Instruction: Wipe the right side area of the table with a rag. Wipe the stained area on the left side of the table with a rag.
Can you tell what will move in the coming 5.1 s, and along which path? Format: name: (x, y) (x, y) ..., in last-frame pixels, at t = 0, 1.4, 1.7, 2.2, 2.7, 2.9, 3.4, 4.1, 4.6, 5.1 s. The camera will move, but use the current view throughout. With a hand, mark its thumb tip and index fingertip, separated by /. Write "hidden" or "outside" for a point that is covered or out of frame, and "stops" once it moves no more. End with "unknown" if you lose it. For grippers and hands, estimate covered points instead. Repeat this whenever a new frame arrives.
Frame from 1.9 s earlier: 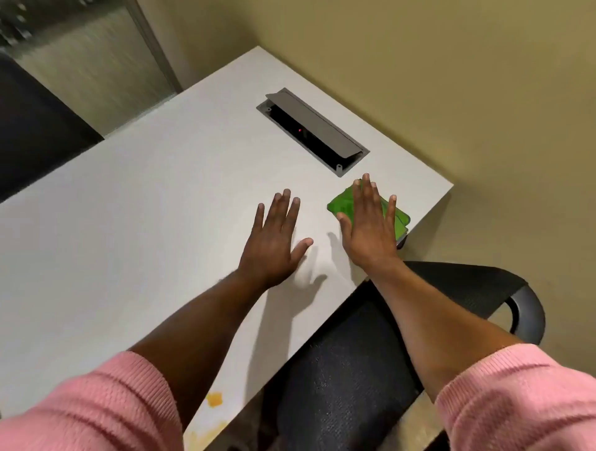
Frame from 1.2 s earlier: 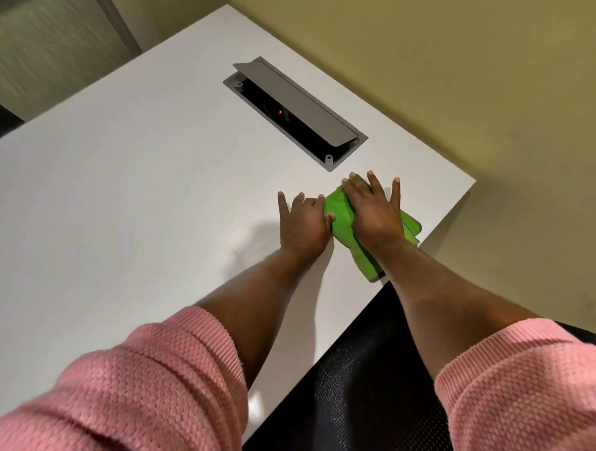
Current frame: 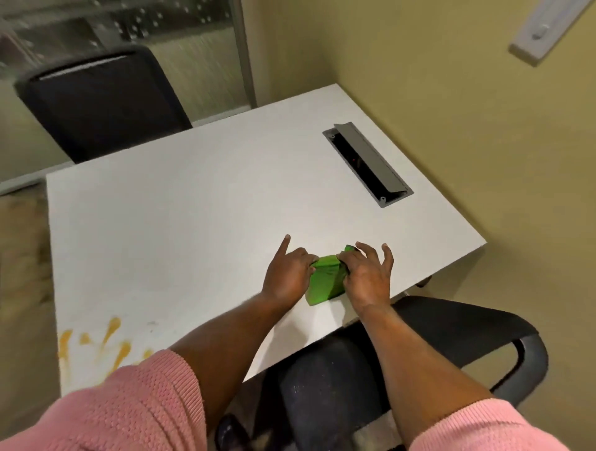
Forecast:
green rag: (331, 276) (197, 344) (201, 342) (170, 347) (166, 345) (151, 336) (136, 342) (103, 327) (100, 318) (78, 324)
left hand: (307, 265)/(314, 260) (195, 345)/(184, 324) (221, 332)/(193, 316) (188, 346)/(163, 325) (187, 335)/(162, 319) (173, 325)/(151, 307) (157, 335)/(138, 317) (121, 320)/(105, 302) (117, 306)/(98, 293) (92, 313)/(66, 312)
right hand: (352, 277)/(340, 261) (210, 335)/(200, 314) (213, 306)/(201, 288) (199, 309)/(185, 291) (185, 305)/(173, 288) (185, 307)/(172, 288) (178, 305)/(172, 286) (147, 304)/(142, 287) (151, 306)/(146, 287) (142, 309)/(142, 286)

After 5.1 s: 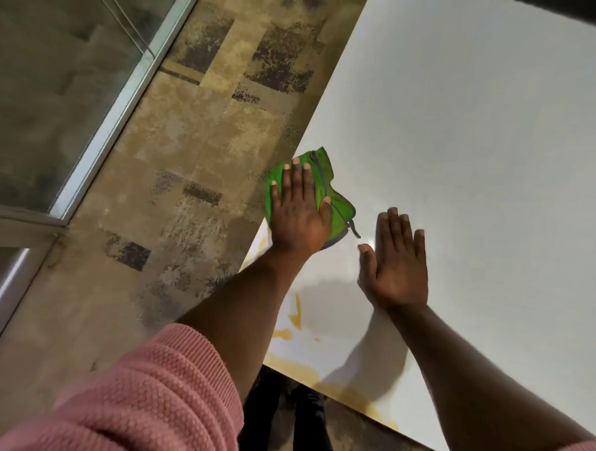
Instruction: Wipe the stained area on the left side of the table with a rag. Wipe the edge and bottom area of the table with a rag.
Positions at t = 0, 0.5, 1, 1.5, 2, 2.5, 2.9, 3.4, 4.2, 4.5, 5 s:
green rag: (307, 200) (299, 209) (274, 259) (248, 311) (248, 332) (299, 344) (319, 343) (323, 341) (379, 375) (401, 386) (433, 422)
left hand: (322, 198)/(299, 170) (315, 207)/(288, 179) (282, 254)/(255, 231) (254, 303)/(224, 282) (252, 328)/(220, 313) (322, 350)/(305, 312) (322, 353)/(321, 307) (282, 300)/(287, 264) (295, 314)/(302, 274) stops
right hand: (372, 246)/(389, 217) (366, 246)/(389, 216) (366, 247)/(389, 217) (319, 275)/(332, 237) (305, 284)/(320, 247) (322, 288)/(329, 251) (338, 327)/(348, 289) (290, 328)/(315, 299) (353, 358)/(387, 342) (383, 362)/(422, 353) (423, 400)/(461, 435)

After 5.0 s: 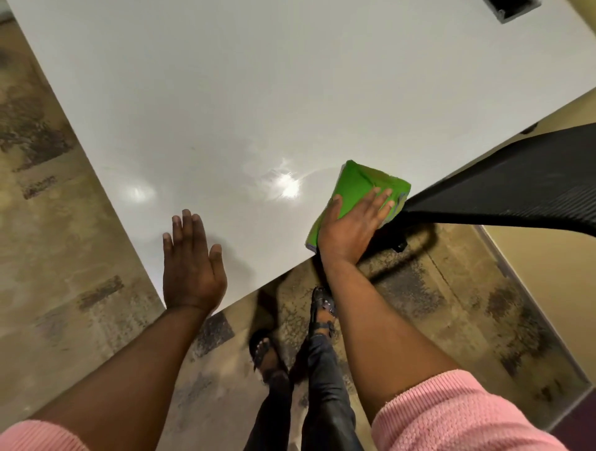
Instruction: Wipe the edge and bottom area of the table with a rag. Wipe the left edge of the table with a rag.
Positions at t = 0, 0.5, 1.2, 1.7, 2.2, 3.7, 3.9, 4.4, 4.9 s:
green rag: (359, 202) (299, 249) (244, 279) (234, 260) (249, 240) (183, 249) (164, 259) (140, 176) (160, 224)
left hand: (213, 246)/(191, 219) (212, 246)/(190, 218) (224, 293)/(224, 243) (213, 258)/(201, 229) (172, 235)/(148, 212) (154, 271)/(129, 257) (200, 266)/(161, 264) (149, 156)/(99, 150) (143, 216)/(112, 231)
right hand: (341, 197)/(377, 191) (282, 241)/(326, 248) (241, 300)/(250, 264) (254, 244)/(249, 227) (223, 260)/(209, 231) (170, 262)/(152, 236) (205, 238)/(180, 212) (222, 202)/(201, 177) (218, 204)/(201, 176)

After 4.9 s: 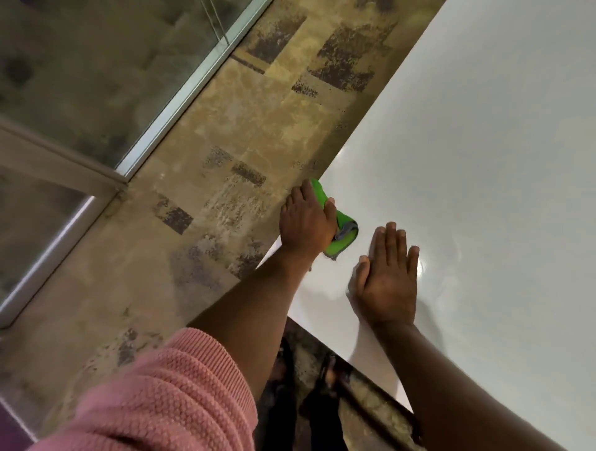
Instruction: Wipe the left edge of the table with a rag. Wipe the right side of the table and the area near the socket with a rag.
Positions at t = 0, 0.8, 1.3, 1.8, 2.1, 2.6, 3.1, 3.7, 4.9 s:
green rag: (326, 219) (323, 336) (331, 344) (321, 246) (325, 245) (322, 258) (389, 296) outside outside
left hand: (326, 205)/(302, 188) (341, 330)/(297, 328) (345, 335)/(301, 331) (340, 249)/(322, 215) (332, 242)/(331, 214) (310, 229)/(334, 220) (369, 258)/(376, 252) outside outside
right hand: (369, 260)/(387, 231) (370, 261)/(387, 232) (371, 260)/(389, 230) (370, 258)/(386, 232) (372, 258)/(376, 241) (339, 282)/(344, 275) (410, 353)/(412, 339) outside outside

